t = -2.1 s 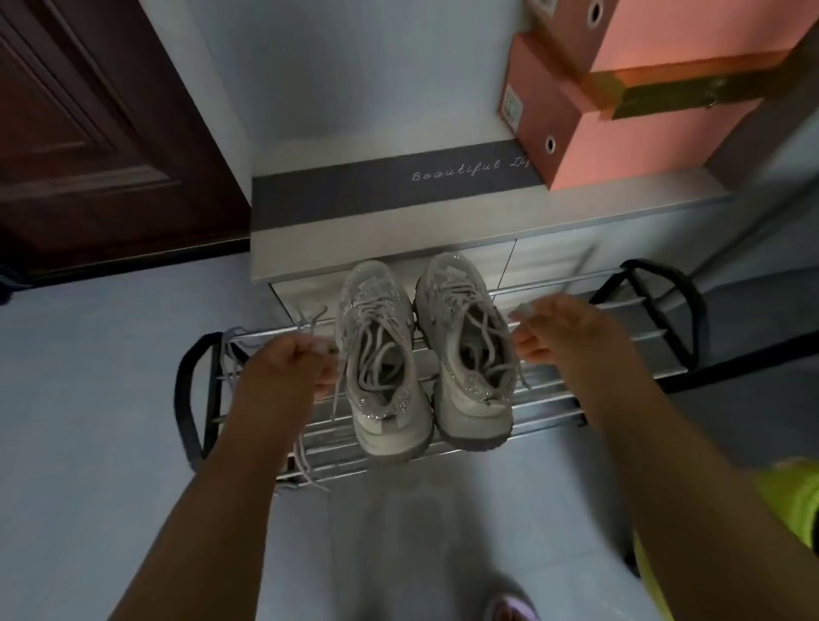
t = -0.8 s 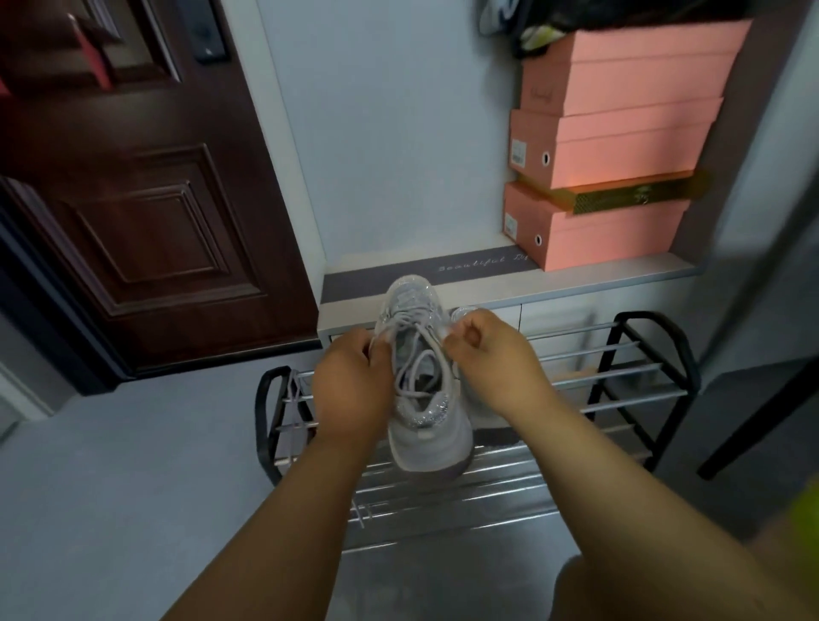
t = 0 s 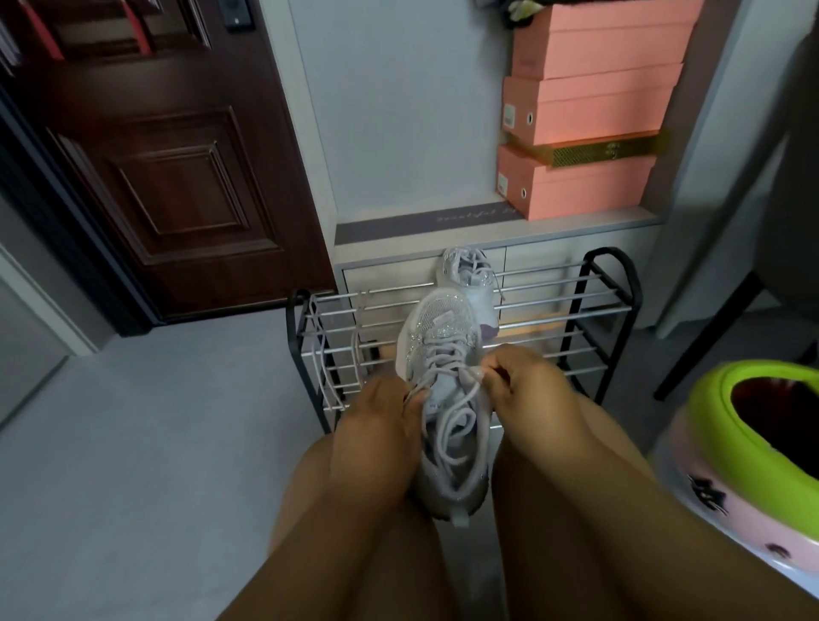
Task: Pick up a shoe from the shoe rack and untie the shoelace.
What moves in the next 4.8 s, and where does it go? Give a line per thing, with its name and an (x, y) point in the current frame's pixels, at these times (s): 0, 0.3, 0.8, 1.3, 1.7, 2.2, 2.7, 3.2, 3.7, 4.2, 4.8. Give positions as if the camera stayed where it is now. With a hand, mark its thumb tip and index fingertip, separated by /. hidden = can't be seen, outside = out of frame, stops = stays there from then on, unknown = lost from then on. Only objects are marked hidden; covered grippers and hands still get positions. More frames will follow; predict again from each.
left hand: (423, 382)/(412, 398) (434, 406)/(427, 407) (445, 413)/(430, 411) (443, 379)/(440, 397) (433, 354)/(440, 369) (438, 369)/(424, 369) (365, 358)/(365, 335) (404, 365)/(404, 384) (411, 353)/(399, 359) (320, 331)/(333, 343) (378, 337)/(386, 362)
right hand: (477, 365)/(481, 378) (485, 378)/(490, 389) (460, 389)/(476, 395) (475, 365)/(490, 366) (481, 353)/(487, 331) (475, 381)/(493, 367) (515, 361)/(521, 344) (484, 363)/(491, 370) (465, 376)/(475, 372) (552, 298)/(557, 331) (487, 343)/(502, 355)

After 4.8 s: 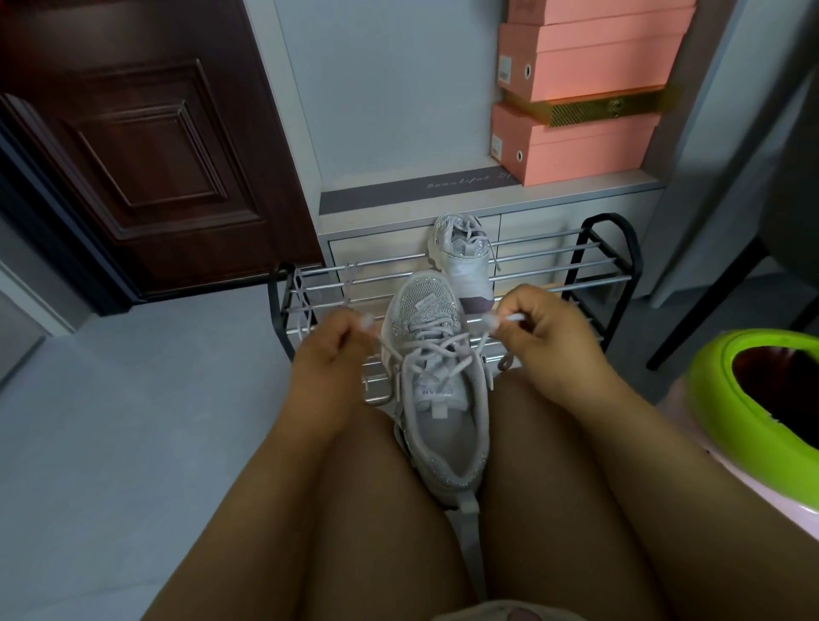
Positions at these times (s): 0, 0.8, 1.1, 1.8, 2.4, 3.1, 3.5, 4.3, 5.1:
left hand: (365, 313)/(375, 341) (403, 319)/(404, 363) (431, 341)/(424, 354) (417, 321)/(404, 330) (360, 323)/(360, 331) (310, 335)/(317, 345) (410, 342)/(402, 360) (410, 337)/(410, 340) (428, 332)/(419, 344)
right hand: (484, 317)/(501, 331) (459, 305)/(467, 348) (436, 351)/(460, 351) (446, 329)/(450, 330) (501, 314)/(499, 308) (519, 302)/(539, 320) (446, 348)/(462, 353) (442, 347)/(469, 361) (438, 328)/(452, 334)

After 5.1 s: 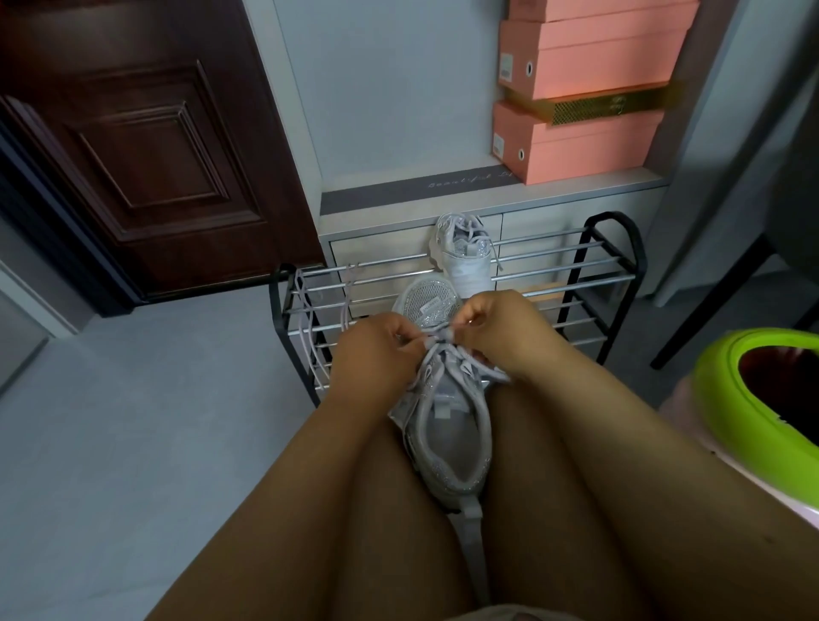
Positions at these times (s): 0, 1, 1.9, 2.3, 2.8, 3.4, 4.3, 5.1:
left hand: (430, 334)/(421, 346) (416, 324)/(419, 340) (351, 310)/(347, 317) (392, 341)/(380, 372) (302, 330)/(309, 347) (406, 335)/(404, 360) (376, 337)/(376, 347) (421, 325)/(405, 359)
right hand: (440, 330)/(454, 336) (448, 318)/(470, 325) (510, 298)/(527, 283) (469, 332)/(468, 330) (542, 271)/(543, 295) (457, 340)/(470, 345) (497, 314)/(496, 309) (520, 281)/(527, 270)

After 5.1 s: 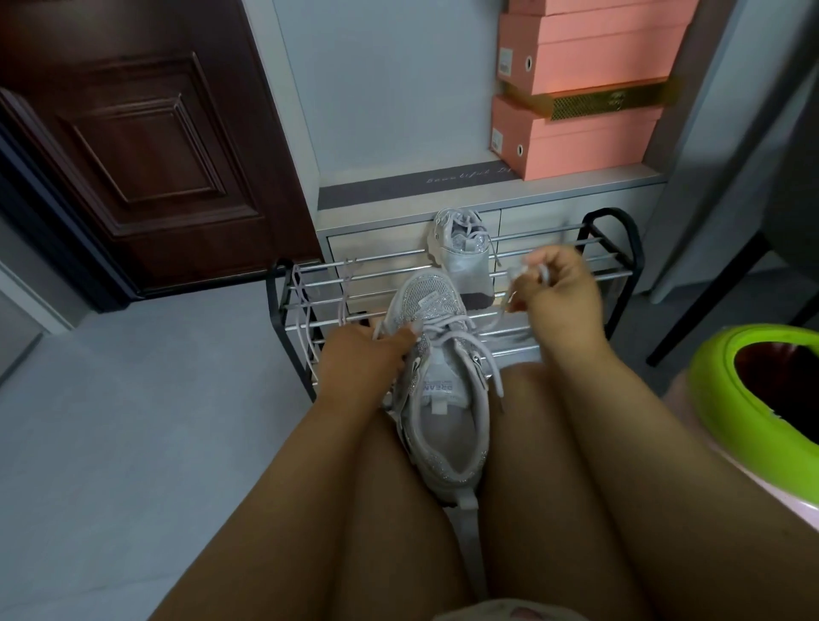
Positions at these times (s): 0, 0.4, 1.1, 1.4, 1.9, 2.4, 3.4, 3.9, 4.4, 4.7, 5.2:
old light gray shoelace: (449, 333) (419, 328) (431, 332) (409, 329) (400, 319) (414, 330) (431, 314) (426, 277) (416, 277) (426, 271) (415, 235)
left hand: (419, 319)/(403, 354) (335, 267)/(350, 280) (423, 332)/(410, 354) (354, 263)/(363, 272) (355, 243)/(356, 263) (413, 307)/(420, 318) (445, 274)/(451, 295) (413, 174)/(430, 197) (400, 193)/(414, 207) (422, 222)/(435, 248) (404, 168)/(417, 187)
right hand: (519, 276)/(526, 264) (454, 306)/(467, 315) (468, 280)/(447, 310) (476, 284)/(453, 311) (466, 283)/(451, 314) (416, 280)/(439, 325) (435, 243)/(435, 246) (423, 239)/(421, 259) (410, 273)/(420, 288) (435, 212)/(434, 222) (406, 265)/(414, 289)

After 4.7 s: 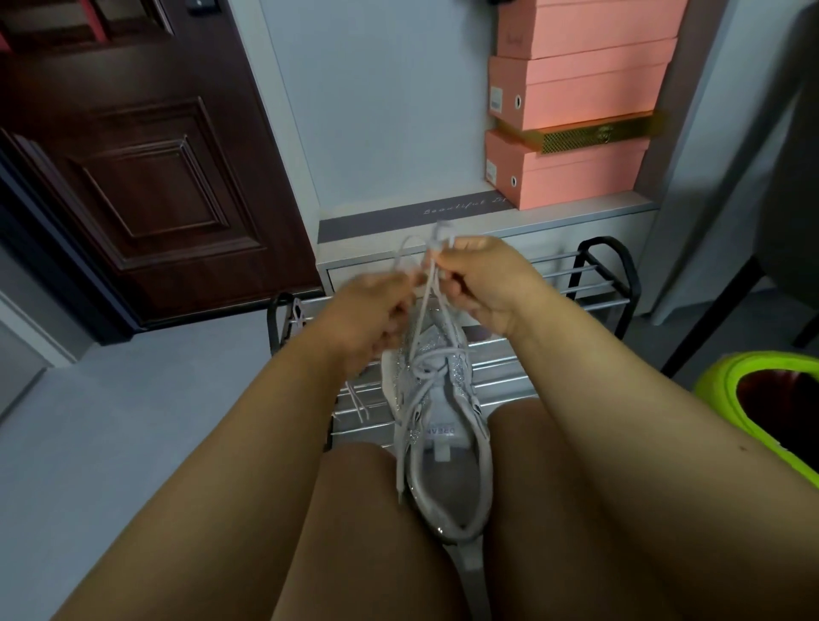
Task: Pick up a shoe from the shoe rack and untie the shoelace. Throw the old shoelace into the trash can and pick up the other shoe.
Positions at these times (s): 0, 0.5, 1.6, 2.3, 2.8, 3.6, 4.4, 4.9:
old light gray shoelace: (422, 314) (410, 279) (406, 284) (399, 249) (451, 235) (606, 311) outside hidden
left hand: (417, 267)/(430, 291) (398, 216)/(411, 235) (446, 239)/(423, 270) (339, 189)/(345, 212) (418, 185)/(427, 211) (608, 300)/(610, 317) (620, 326)/(626, 336) (505, 306)/(513, 315)
right hand: (430, 255)/(428, 267) (402, 308)/(410, 331) (403, 310)/(400, 283) (500, 293)/(500, 299) (479, 293)/(484, 295) (588, 340)/(578, 277) outside (582, 327)/(589, 316)

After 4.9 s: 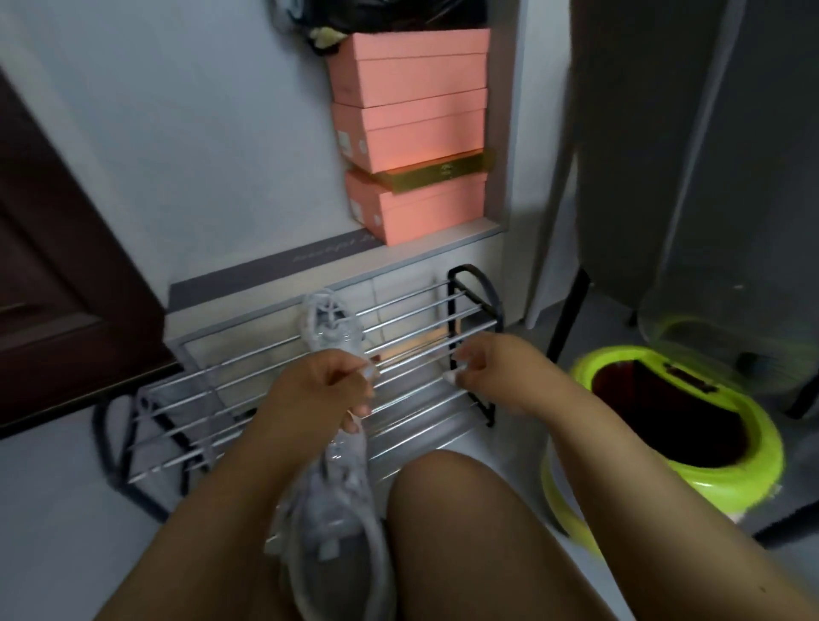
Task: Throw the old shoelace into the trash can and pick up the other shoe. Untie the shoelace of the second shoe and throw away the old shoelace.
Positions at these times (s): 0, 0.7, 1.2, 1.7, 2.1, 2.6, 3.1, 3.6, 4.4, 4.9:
light gray sparkly sneaker: (326, 512) (332, 506) (323, 515) (337, 574) (345, 586) (344, 578) (349, 587) (344, 585) (343, 593) (343, 593)
light gray sparkly sneaker: (334, 329) (334, 329) (334, 329) (334, 329) (334, 329) (334, 329) (334, 329) (334, 329) (331, 345) (329, 387)
left hand: (363, 371)/(371, 382) (290, 512)/(287, 476) (255, 490)/(264, 469) (292, 549)/(284, 560) (309, 577)/(298, 572) (309, 582)/(311, 575) (311, 587)/(312, 583) (307, 554)/(305, 566) (295, 351)/(301, 359) (297, 330)/(289, 354)
right hand: (446, 374)/(453, 358) (340, 489)/(328, 463) (325, 466)/(314, 450) (342, 527)/(343, 526) (344, 534)/(350, 531) (353, 546)/(353, 542) (352, 555)/(355, 546) (358, 532)/(361, 537) (328, 350)/(332, 337) (320, 385)/(320, 364)

